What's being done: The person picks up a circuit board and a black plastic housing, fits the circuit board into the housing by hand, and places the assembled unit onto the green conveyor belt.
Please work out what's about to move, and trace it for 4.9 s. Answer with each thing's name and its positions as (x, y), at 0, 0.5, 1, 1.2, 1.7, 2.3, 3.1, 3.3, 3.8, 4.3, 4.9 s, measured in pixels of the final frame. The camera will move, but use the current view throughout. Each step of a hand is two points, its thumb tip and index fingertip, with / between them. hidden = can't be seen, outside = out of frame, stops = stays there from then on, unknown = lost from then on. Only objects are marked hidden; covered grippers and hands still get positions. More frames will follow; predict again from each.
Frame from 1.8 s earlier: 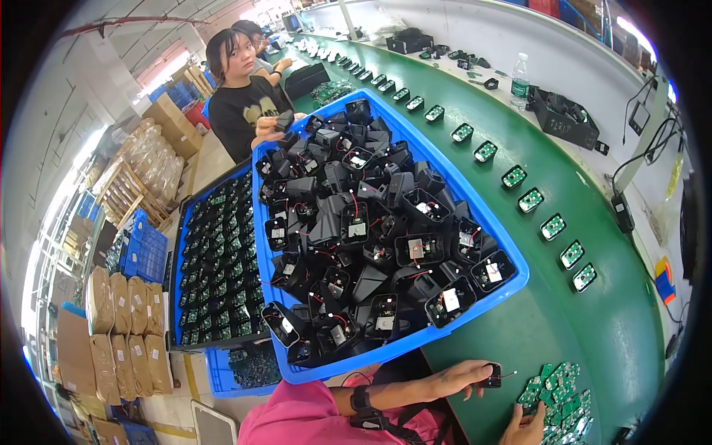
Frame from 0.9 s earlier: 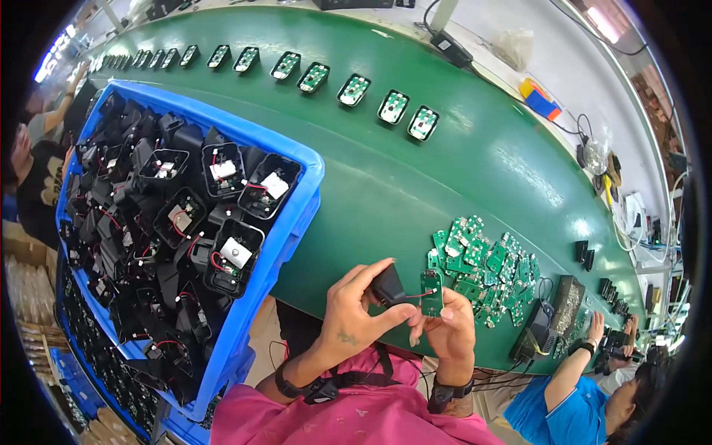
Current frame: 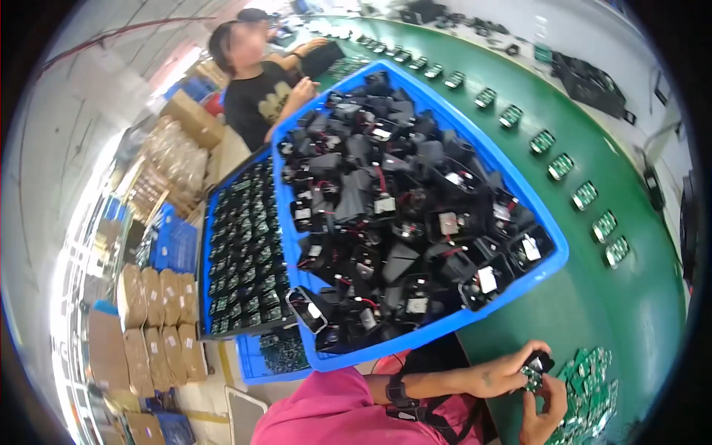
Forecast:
green circuit board: (533, 379) (526, 376) (519, 380) (521, 380) (526, 381) (525, 383) (532, 363) (533, 360) (534, 378) (540, 380) (527, 386)
left hand: (521, 382)/(546, 348) (522, 381)/(542, 352) (517, 385)/(537, 355) (518, 385)/(538, 354) (517, 381)/(543, 347) (517, 385)/(546, 353) (522, 367)/(545, 334) (523, 370)/(549, 336) (515, 390)/(549, 364) (526, 390)/(558, 364) (526, 376)/(555, 356)
right hand: (534, 388)/(544, 377) (526, 382)/(530, 375) (528, 380)/(525, 381) (531, 385)/(528, 387) (520, 395)/(522, 397) (522, 394)/(525, 395) (536, 368)/(540, 366) (543, 367)/(544, 366) (546, 381)/(543, 384) (548, 382)/(543, 387) (534, 388)/(529, 400)

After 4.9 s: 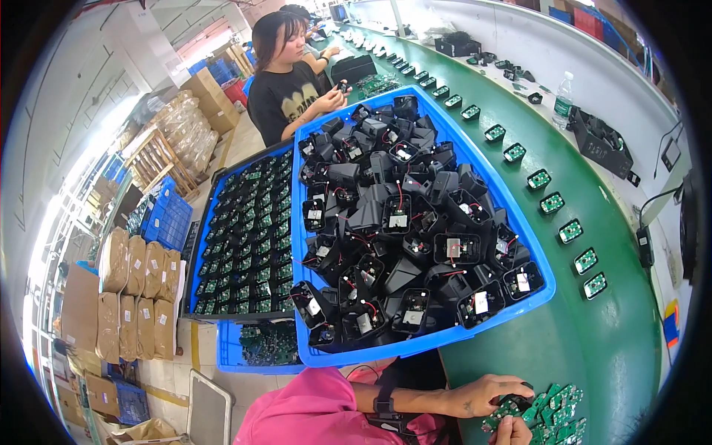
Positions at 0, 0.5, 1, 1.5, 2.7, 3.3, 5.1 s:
black plastic housing: (513, 404) (520, 399) (519, 397) (520, 394) (517, 394) (517, 393) (599, 303)
green circuit board: (502, 415) (512, 409) (514, 404) (517, 398) (516, 395) (515, 394) (599, 302)
left hand: (501, 406)/(533, 392) (503, 403)/(535, 379) (501, 403)/(533, 380) (507, 399)/(529, 379) (499, 394)/(514, 381) (499, 395)/(515, 381) (495, 375)/(501, 370)
right hand: (509, 417)/(501, 428) (520, 409)/(513, 416) (521, 406)/(515, 414) (520, 402)/(514, 410) (511, 401)/(524, 388) (513, 398)/(525, 382) unknown

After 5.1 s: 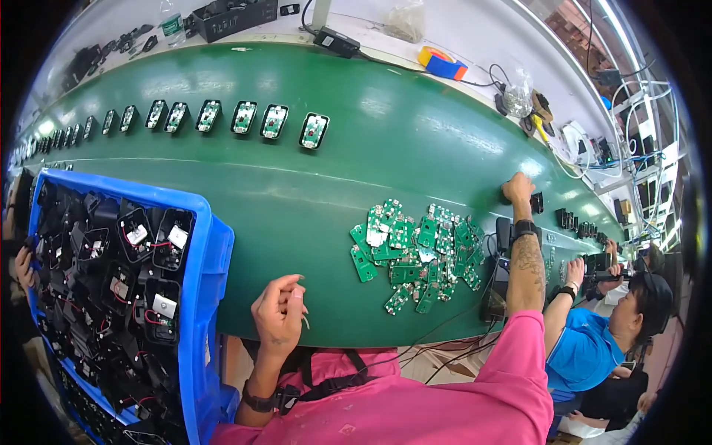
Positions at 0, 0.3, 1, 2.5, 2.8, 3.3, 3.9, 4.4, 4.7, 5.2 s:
black plastic housing: (508, 195) (508, 190) (358, 333) (366, 312) (373, 317) (388, 321) (406, 293) (352, 272) (362, 278) (347, 297)
green circuit board: (398, 299) (398, 299) (398, 299) (409, 324) (422, 326) (423, 310) (416, 299) (355, 283) (363, 293) (348, 314)
left hand: (294, 291)/(294, 280) (309, 290)/(300, 273) (370, 347)/(365, 302) (383, 335)/(371, 281) (389, 337)/(376, 286) (400, 338)/(379, 288) (390, 326)/(389, 278) (349, 304)/(341, 264) (361, 307)/(352, 272) (340, 328)/(326, 283)
right hand: (507, 183)/(513, 178) (517, 177)/(525, 174) (377, 351)/(379, 339) (414, 315)/(398, 315) (420, 322)/(400, 318) (412, 311)/(399, 300) (425, 294)/(415, 285) (369, 287)/(375, 270) (365, 296)/(365, 290) (358, 325)/(359, 322)

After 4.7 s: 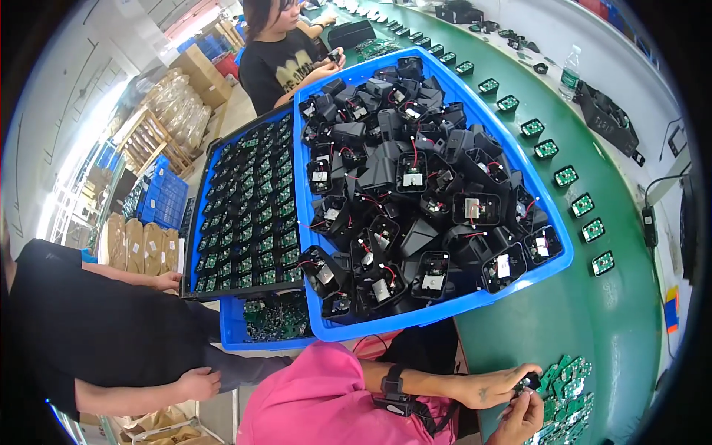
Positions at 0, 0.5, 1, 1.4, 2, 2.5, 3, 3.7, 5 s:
black plastic housing: (528, 382) (537, 375) (538, 382) (537, 375) (517, 383) (514, 379) (528, 354) (530, 360) (527, 374)
green circuit board: (523, 389) (523, 387) (521, 392) (524, 390) (515, 387) (518, 390) (528, 366) (526, 370) (523, 376)
left hand: (516, 394)/(539, 371) (506, 390)/(534, 360) (503, 398)/(539, 368) (497, 395)/(535, 370) (498, 396)/(534, 372) (501, 393)/(535, 375) (531, 371)/(549, 349) (521, 361)/(544, 339) (507, 375)/(522, 359)
right hand: (525, 391)/(525, 389) (513, 400)/(515, 400) (511, 408)/(512, 409) (511, 402)/(510, 402) (529, 389)/(526, 391) (535, 392)/(530, 389) (534, 371)/(531, 371) (531, 369)/(528, 373) (521, 378)/(535, 363)

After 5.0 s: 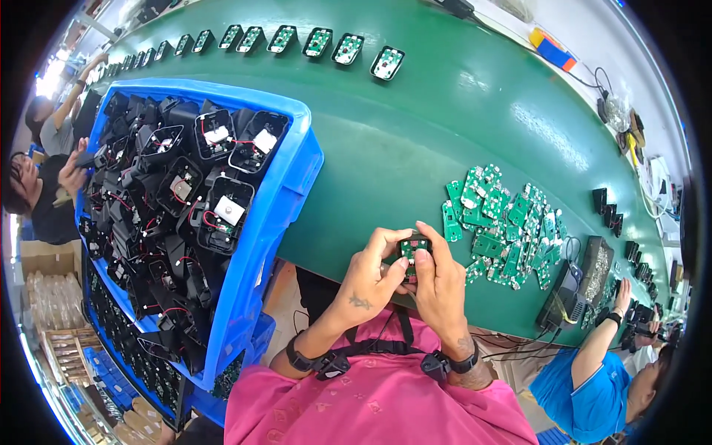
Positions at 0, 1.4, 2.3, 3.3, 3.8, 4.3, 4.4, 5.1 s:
black plastic housing: (414, 255) (431, 72) stops
green circuit board: (413, 258) (432, 71) stops
black plastic housing: (258, 142) (265, 141) (393, 282) (423, 277) (427, 272) (413, 262) (407, 265) (431, 284)
green circuit board: (477, 269) (477, 269) (477, 269) (475, 282) (450, 274) (467, 265) (467, 263) (452, 269)
left hand: (405, 261)/(407, 233) (408, 247)/(405, 228) (390, 282)/(400, 261) (437, 270)/(433, 266) (426, 264)/(431, 258) (439, 280)/(420, 237) (445, 289)/(410, 234) (448, 305)/(431, 258)
right hand: (422, 253)/(424, 226) (263, 146)/(280, 135) (458, 291)/(473, 269) (484, 293)/(487, 280) (459, 292)/(462, 282) (472, 279)/(477, 268) (479, 275)/(478, 264) (463, 283)/(461, 284)

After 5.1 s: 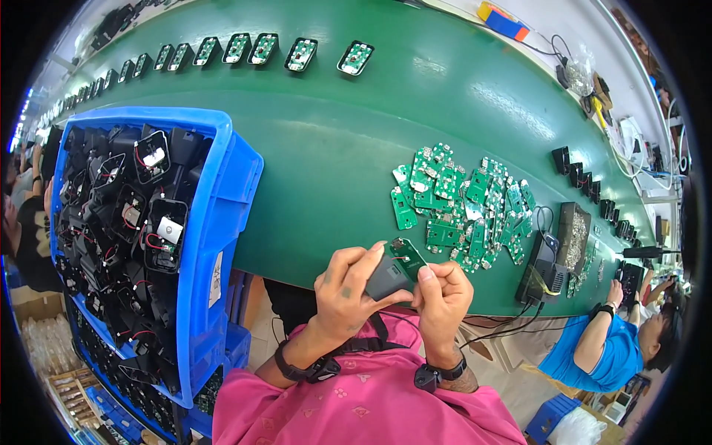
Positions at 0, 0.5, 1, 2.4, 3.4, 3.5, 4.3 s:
black plastic housing: (386, 277) (398, 265) (387, 266) (406, 265) (413, 265) stops
green circuit board: (408, 258) (409, 264) (390, 300) (412, 276) (405, 282) stops
left hand: (411, 296)/(380, 250) (380, 260)/(391, 234) (379, 258)/(386, 235) (397, 282)/(401, 241) (395, 288)/(412, 236) stops
right hand: (423, 270)/(422, 272) (418, 282)/(422, 271) (407, 301)/(402, 291) (413, 290)/(413, 284) (416, 296)/(417, 295) stops

